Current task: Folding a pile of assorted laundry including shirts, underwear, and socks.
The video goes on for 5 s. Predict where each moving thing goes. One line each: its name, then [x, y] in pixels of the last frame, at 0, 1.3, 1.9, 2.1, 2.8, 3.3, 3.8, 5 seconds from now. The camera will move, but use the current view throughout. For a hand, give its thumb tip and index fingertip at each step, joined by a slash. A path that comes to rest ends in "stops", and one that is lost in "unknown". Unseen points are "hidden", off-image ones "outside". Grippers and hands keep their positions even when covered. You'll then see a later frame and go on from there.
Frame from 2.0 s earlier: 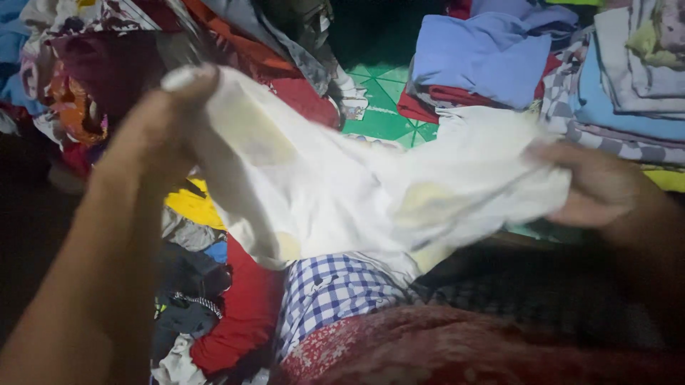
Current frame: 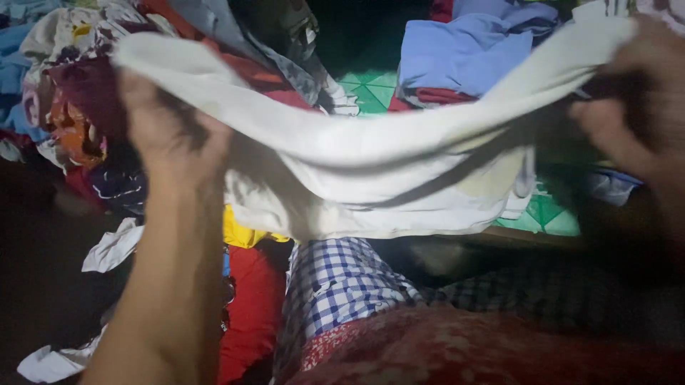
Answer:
cream garment with yellow circles: [369, 166] [410, 166] [424, 138] [439, 132] [395, 125] [357, 50] outside [344, 209]
left hand: [123, 70]/[151, 61] [383, 17]/[367, 21] [447, 85]/[424, 77] [475, 89]/[450, 75] [278, 187]/[258, 153] [215, 309]/[221, 302] [216, 222]/[207, 209] [294, 251]/[304, 229]

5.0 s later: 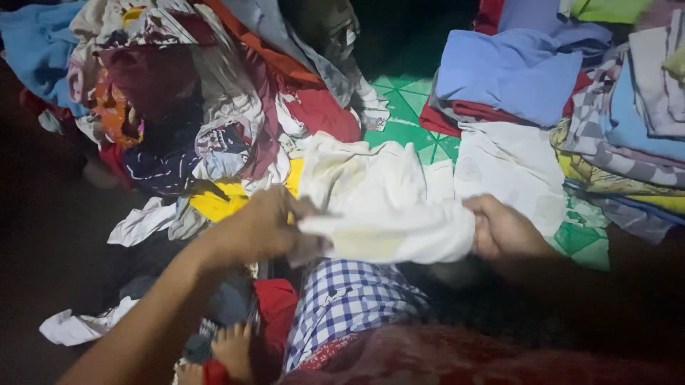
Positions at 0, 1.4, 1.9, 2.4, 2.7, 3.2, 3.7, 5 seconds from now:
cream garment with yellow circles: [375, 209] [369, 198] [447, 122] [545, 151] [537, 178] [521, 181] [521, 170] [497, 178]
left hand: [324, 245]/[334, 224] [367, 182]/[366, 189] [447, 58]/[482, 62] [513, 125]/[531, 130] [513, 155]/[482, 159] [475, 172]/[452, 186] [367, 171]/[358, 157] [255, 146]/[243, 143]
right hand: [465, 205]/[434, 214] [406, 191]/[430, 161] [491, 126]/[431, 145] [633, 148]/[586, 139] [597, 179]/[589, 191] [594, 183]/[581, 198] [501, 172]/[537, 124] [436, 216]/[465, 151]

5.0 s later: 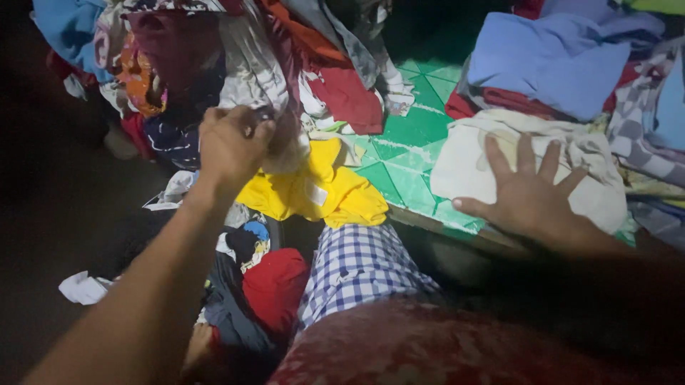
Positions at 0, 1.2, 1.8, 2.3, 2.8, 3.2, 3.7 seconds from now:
cream garment with yellow circles: [524, 171] [524, 160] [611, 114] outside [566, 29] [574, 28] [574, 28]
folded white cloth: [520, 217] [520, 217] [552, 201] [577, 75] [530, 101] [545, 83] [545, 83]
grey and white patterned garment: [252, 91] [285, 115] [285, 115] [285, 115] [285, 115] hidden hidden
left hand: [268, 126]/[256, 122] [397, 172]/[374, 157] [482, 103]/[505, 128] outside outside/[533, 22] outside/[512, 31] outside/[510, 35]
right hand: [454, 208]/[491, 140] [569, 178]/[554, 179] [669, 104]/[598, 93] outside outside [564, 25]/outside [557, 36]/[580, 1]

